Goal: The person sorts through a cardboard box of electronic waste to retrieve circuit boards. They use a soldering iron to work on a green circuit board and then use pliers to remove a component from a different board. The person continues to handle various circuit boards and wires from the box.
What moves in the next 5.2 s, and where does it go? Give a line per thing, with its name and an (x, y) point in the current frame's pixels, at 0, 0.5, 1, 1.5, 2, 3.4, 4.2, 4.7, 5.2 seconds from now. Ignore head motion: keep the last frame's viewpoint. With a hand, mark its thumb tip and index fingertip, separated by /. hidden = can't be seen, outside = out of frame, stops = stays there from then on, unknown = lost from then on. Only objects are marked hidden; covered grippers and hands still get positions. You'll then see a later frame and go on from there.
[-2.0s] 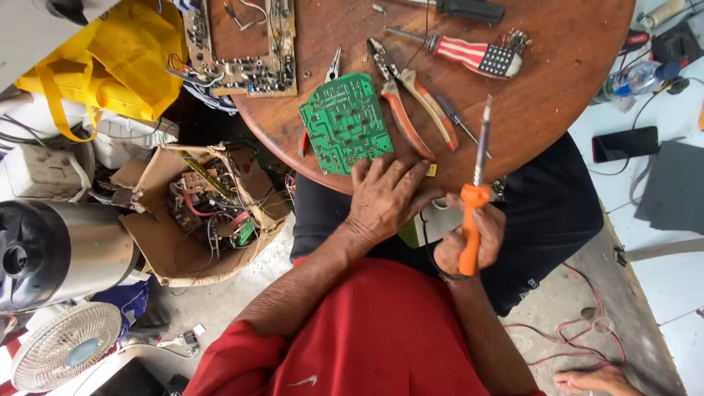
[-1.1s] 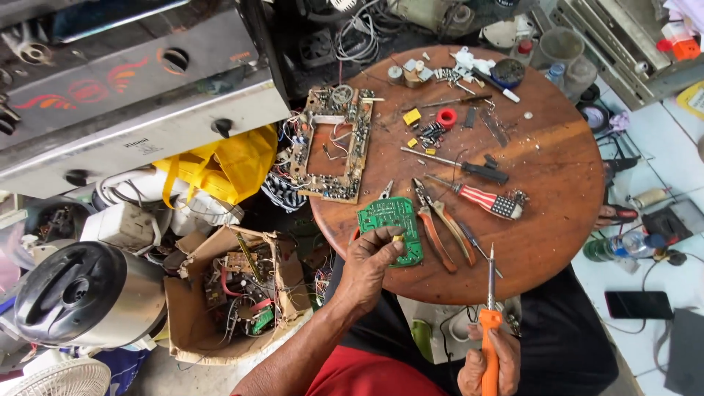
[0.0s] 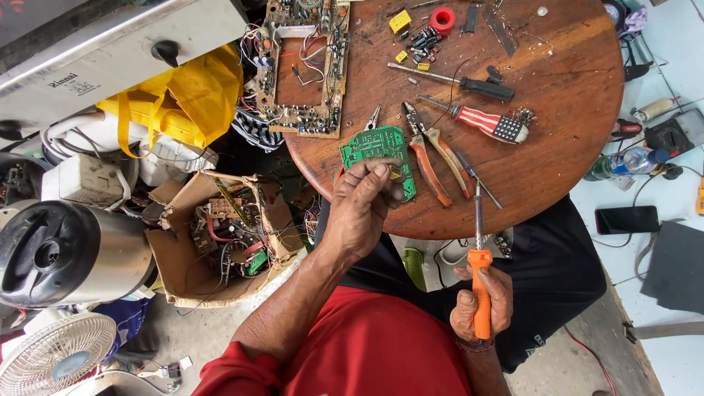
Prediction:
orange soldering iron: (480, 260) (476, 257) (472, 255) (470, 255) (468, 254) (465, 255) stops
small yellow capacitor: (395, 172) (394, 174) (391, 177) (381, 163) (390, 168) (394, 177) stops
left hand: (385, 168)/(396, 163) (381, 171)/(376, 178) (377, 165)/(394, 164) (364, 162)/(379, 167) (385, 175)/(386, 169) (382, 176)/(379, 179) stops
right hand: (469, 293)/(483, 272) (465, 290)/(479, 269) (462, 290)/(476, 267) (461, 288)/(474, 265) (459, 287)/(472, 266) (455, 288)/(467, 266) stops

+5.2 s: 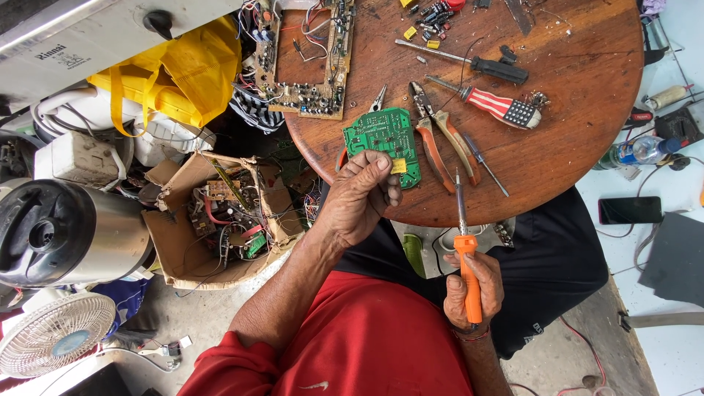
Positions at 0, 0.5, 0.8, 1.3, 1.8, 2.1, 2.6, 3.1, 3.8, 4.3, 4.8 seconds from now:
orange soldering iron: (465, 244) (465, 245) (465, 245) (464, 245) (463, 244) (471, 245) (485, 246) (472, 242) (474, 244) (472, 245) (466, 243)
small yellow capacitor: (398, 166) (398, 166) (397, 168) (399, 169) (397, 165) (412, 97) (426, 42) stops
green and tan circuit board: (382, 148) (382, 148) (382, 148) (382, 148) (382, 148) (382, 148) (382, 148) (385, 152) (341, 121) (338, 125) (327, 126)
left hand: (387, 161)/(383, 165) (386, 162)/(382, 166) (386, 164)/(382, 166) (387, 164)/(383, 168) (385, 160)/(382, 163) (403, 91)/(400, 100) (433, 70)/(415, 54) (382, 219)/(406, 122) (266, 131)/(382, 104) (267, 132)/(381, 108) (272, 145)/(363, 106)
right hand: (454, 279)/(467, 256) (454, 279)/(468, 256) (453, 279)/(467, 257) (452, 279)/(467, 257) (452, 278)/(464, 256) (459, 279)/(472, 256) (474, 278)/(487, 258) (462, 275)/(475, 254) (464, 275)/(479, 255) (464, 278)/(476, 257) (458, 278)/(470, 256)

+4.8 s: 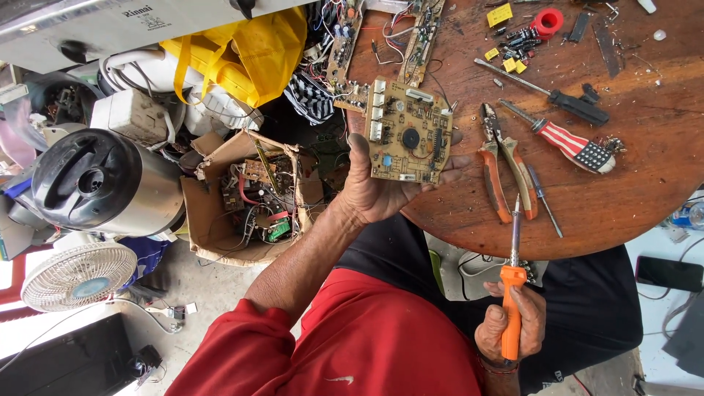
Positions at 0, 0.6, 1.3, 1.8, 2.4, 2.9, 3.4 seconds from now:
green and tan circuit board: (409, 133) (414, 138) (419, 147) (430, 167) (452, 168) stops
left hand: (351, 141)/(441, 118) (336, 134)/(444, 119) (338, 134)/(448, 135) (419, 169)/(436, 127) (456, 184)/(408, 111) (460, 186)/(408, 111) (457, 186)/(395, 109)

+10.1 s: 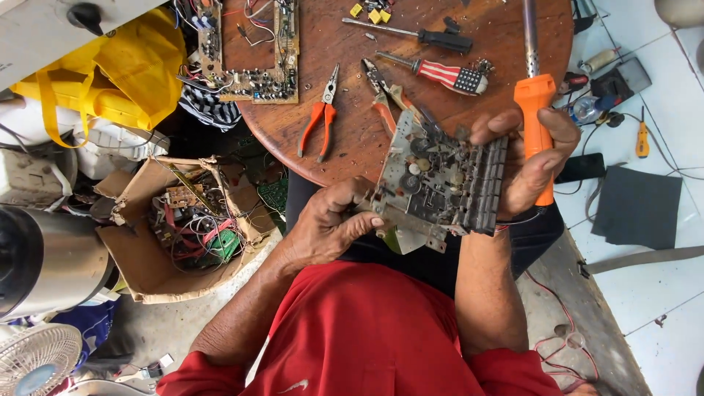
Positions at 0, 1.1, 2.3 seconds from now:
orange soldering iron: (535, 92) (548, 105) (469, 83)
metal cassette deck mechanism: (440, 181) (467, 190) (391, 172)
left hand: (378, 220)/(375, 219) (402, 217)/(401, 212) (331, 213)/(345, 201)
right hand: (548, 159)/(543, 121) (535, 157)/(568, 122) (434, 152)/(480, 106)

